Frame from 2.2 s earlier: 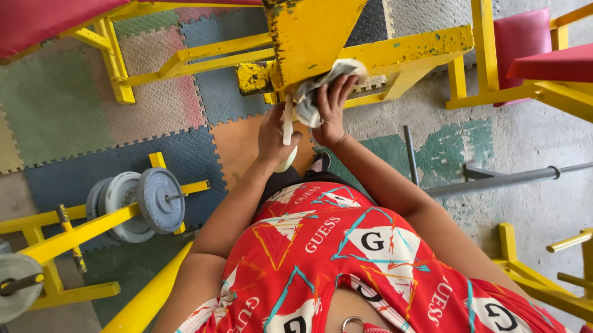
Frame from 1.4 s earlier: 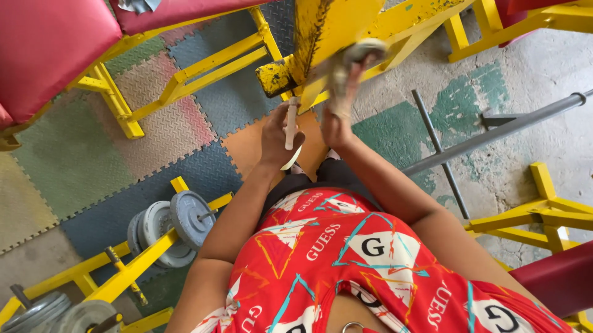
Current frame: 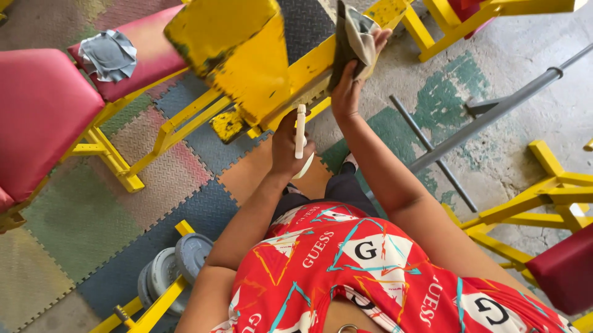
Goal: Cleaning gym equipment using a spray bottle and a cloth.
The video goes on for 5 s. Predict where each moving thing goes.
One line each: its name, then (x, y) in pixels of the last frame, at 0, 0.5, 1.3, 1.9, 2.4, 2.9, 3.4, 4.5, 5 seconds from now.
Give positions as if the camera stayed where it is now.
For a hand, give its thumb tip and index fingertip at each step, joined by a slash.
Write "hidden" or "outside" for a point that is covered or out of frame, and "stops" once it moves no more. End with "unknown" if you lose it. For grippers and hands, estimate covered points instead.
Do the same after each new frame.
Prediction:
white spray bottle: (301, 143) (345, 112) (390, 85) (395, 79) (388, 71) (368, 96) (378, 94) (432, 54) (376, 111)
dirty grey-green cleaning cloth: (352, 44) (362, 37) (394, 19) outside (372, 1) (372, 20) (353, 53) outside (331, 55)
left hand: (310, 142)/(304, 112) (355, 104)/(346, 73) (401, 80)/(388, 49) (406, 75)/(391, 43) (395, 77)/(399, 45) (374, 81)/(374, 63) (382, 86)/(366, 52) (432, 49)/(414, 33) (378, 100)/(352, 91)
right hand: (352, 61)/(377, 37) (355, 59)/(367, 29) (401, 26)/(384, 28) outside outside/(366, 0) (386, 36)/(362, 30) (372, 54)/(343, 53) outside (338, 73)/(309, 32)

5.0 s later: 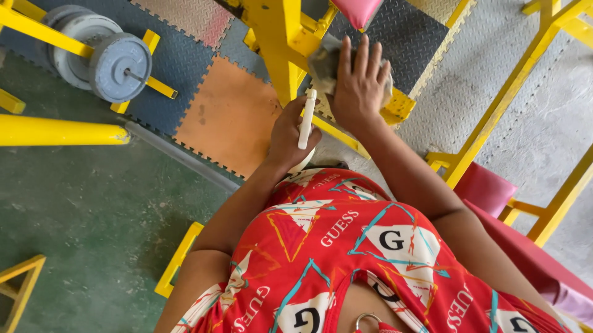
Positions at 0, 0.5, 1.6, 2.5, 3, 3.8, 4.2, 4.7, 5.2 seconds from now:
white spray bottle: (305, 132) (275, 104) (259, 75) (259, 75) (254, 77) (257, 75) (261, 73) (257, 66) (267, 71)
dirty grey-green cleaning cloth: (341, 72) (348, 65) (323, 47) (322, 52) (354, 78) (320, 51) outside outside outside
left hand: (315, 129)/(313, 100) (286, 106)/(288, 74) (268, 78)/(276, 42) (269, 78)/(277, 44) (263, 80)/(273, 52) (268, 78)/(271, 45) (271, 75)/(275, 41) (270, 66)/(269, 24) (278, 73)/(272, 36)
right hand: (330, 88)/(350, 36) (351, 93)/(345, 54) (301, 51)/(309, 26) (311, 52)/(310, 23) (360, 88)/(376, 72) (290, 70)/(307, 32) outside outside (333, 13)/outside

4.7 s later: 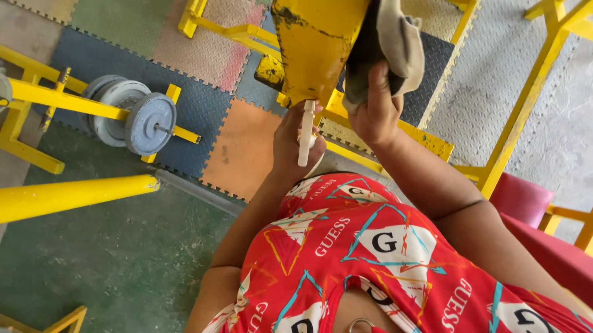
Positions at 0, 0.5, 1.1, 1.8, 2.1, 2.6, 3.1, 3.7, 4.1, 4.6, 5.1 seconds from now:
white spray bottle: (307, 140) (315, 142) (296, 139) (244, 106) (228, 101) (215, 84) (233, 38) (256, 15) (270, 9) (263, 10) outside
dirty grey-green cleaning cloth: (385, 52) (381, 57) (411, 29) (330, 96) (333, 71) (312, 93) (315, 99) (297, 96) (336, 137) (274, 96) (277, 40)
left hand: (318, 137)/(316, 104) (325, 142)/(319, 113) (303, 138)/(297, 109) (253, 110)/(258, 78) (238, 106)/(243, 77) (227, 88)/(233, 60) (241, 45)/(251, 17) (264, 29)/(282, 3) (272, 22)/(296, 6) (261, 21)/(282, 20) (256, 6)/(284, 6)
right hand: (377, 70)/(372, 41) (372, 86)/(371, 62) (352, 97)/(368, 76) (301, 100)/(327, 89) (288, 73)/(325, 62) (295, 97)/(304, 78) (293, 102)/(305, 94) (283, 91)/(291, 74) (322, 101)/(319, 84) (266, 90)/(273, 90) (263, 33)/(285, 25)

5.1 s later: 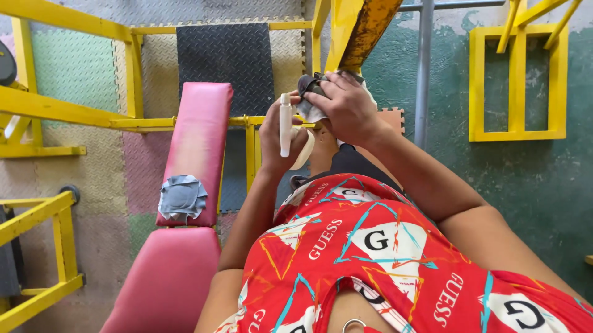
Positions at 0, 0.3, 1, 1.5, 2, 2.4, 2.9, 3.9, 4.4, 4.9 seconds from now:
white spray bottle: (290, 133) (279, 142) (303, 126) (324, 103) (319, 99) (319, 93) (318, 70) (299, 52) (289, 57) (281, 66)
dirty grey-green cleaning cloth: (326, 95) (363, 88) (375, 96) (362, 89) (370, 52) (394, 31) (413, 36) (348, 34) outside (340, 35)
left hand: (303, 130)/(296, 99) (293, 138)/(285, 108) (316, 125)/(312, 93) (337, 103)/(327, 69) (332, 95)/(318, 64) (335, 89)/(319, 57) (331, 73)/(329, 36) (311, 61)/(322, 25) (302, 64)/(311, 30) (290, 72)/(302, 38)
right hand: (322, 116)/(310, 94) (368, 105)/(355, 86) (389, 93)/(380, 75) (367, 85)/(356, 78) (370, 59)/(362, 42) (388, 42)/(374, 22) (382, 53)/(401, 14) (330, 52)/(336, 18) (347, 14)/outside (316, 69)/(333, 44)

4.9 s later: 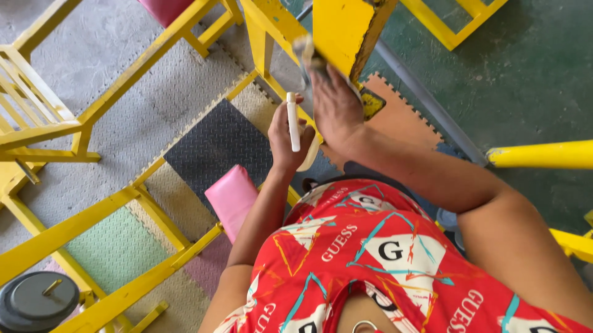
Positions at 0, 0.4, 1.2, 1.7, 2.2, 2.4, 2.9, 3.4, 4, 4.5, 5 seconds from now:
white spray bottle: (297, 130) (288, 129) (313, 135) (326, 125) (331, 120) (322, 113) (320, 101) (303, 81) (286, 64) (292, 75) (336, 101)
dirty grey-green cleaning cloth: (320, 70) (311, 72) (374, 117) (365, 91) (360, 74) (365, 69) (351, 46) (284, 31) (290, 25) (291, 29) (347, 48)
left hand: (307, 128)/(297, 98) (300, 125)/(288, 97) (326, 134)/(320, 108) (339, 125)/(330, 99) (343, 113)/(325, 92) (332, 104)/(314, 86) (325, 90)/(305, 73) (315, 74)/(291, 56) (299, 52)/(275, 32) (304, 66)/(281, 47) (330, 79)/(305, 66)
right hand: (320, 108)/(319, 80) (314, 104)/(309, 83) (373, 119)/(366, 106) (366, 91)/(353, 83) (356, 84)/(343, 86) (366, 65)/(352, 63) (349, 50)/(339, 58) (321, 32)/(303, 37) (315, 54)/(298, 35) (320, 34)/(301, 21) (355, 54)/(334, 45)

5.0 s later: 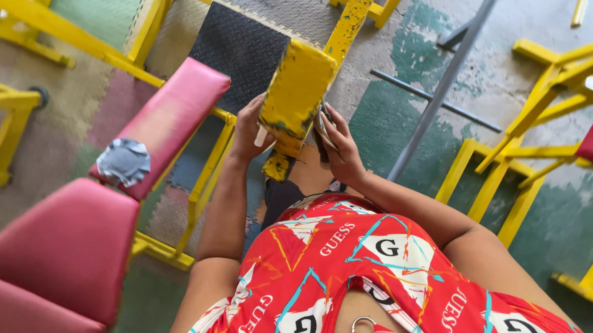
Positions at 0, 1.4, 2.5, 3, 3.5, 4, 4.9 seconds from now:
white spray bottle: (263, 138) (263, 210) (279, 208) (307, 201) (348, 174) (361, 111) (367, 91)
dirty grey-green cleaning cloth: (323, 130) (291, 118) (289, 118) (293, 116) (311, 83) (353, 10) (359, 26)
left hand: (282, 124)/(280, 94) (280, 201)/(265, 176) (302, 195)/(274, 169) (322, 178)/(287, 160) (354, 157)/(341, 142) (373, 97)/(359, 78) (371, 81)/(362, 64)
right hand: (323, 140)/(319, 116) (284, 137)/(285, 123) (288, 155)/(284, 131) (303, 100)/(290, 103) (314, 90)/(308, 82) (343, 40)/(352, 6) (366, 0)/(339, 12)

